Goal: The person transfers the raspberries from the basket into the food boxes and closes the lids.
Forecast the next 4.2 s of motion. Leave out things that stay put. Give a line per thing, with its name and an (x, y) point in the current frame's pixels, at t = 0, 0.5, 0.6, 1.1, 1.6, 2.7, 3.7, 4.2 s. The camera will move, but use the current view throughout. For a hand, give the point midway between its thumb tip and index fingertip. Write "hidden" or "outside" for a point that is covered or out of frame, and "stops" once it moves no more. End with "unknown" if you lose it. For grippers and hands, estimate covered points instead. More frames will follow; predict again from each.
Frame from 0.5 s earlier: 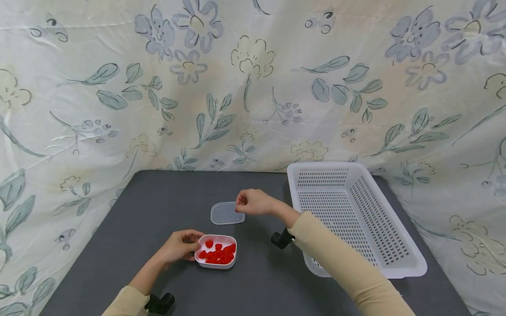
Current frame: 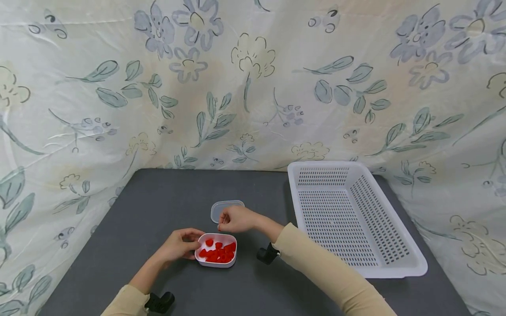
red raspberry: (220, 226) (209, 237) (209, 238) (210, 239) stops
left hand: (205, 241) (205, 241) (205, 241) (205, 241) (205, 242) (200, 222) (207, 210) (211, 209)
right hand: (221, 229) (211, 243) (210, 245) (210, 246) (209, 236) (241, 202) (245, 207) (244, 208)

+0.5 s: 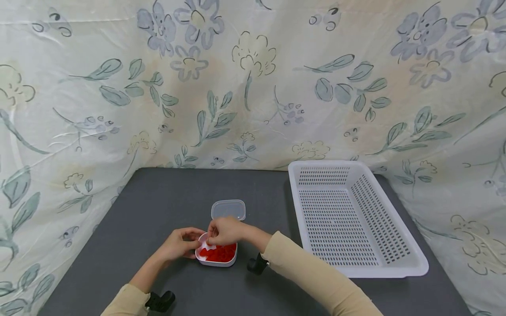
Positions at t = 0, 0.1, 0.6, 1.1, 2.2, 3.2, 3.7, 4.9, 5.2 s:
left hand: (205, 240) (205, 240) (205, 240) (205, 240) (200, 220) (207, 208) (211, 208) (204, 209) (203, 214)
right hand: (211, 242) (210, 243) (210, 244) (209, 235) (241, 201) (245, 206) (244, 207) (240, 207) (239, 210)

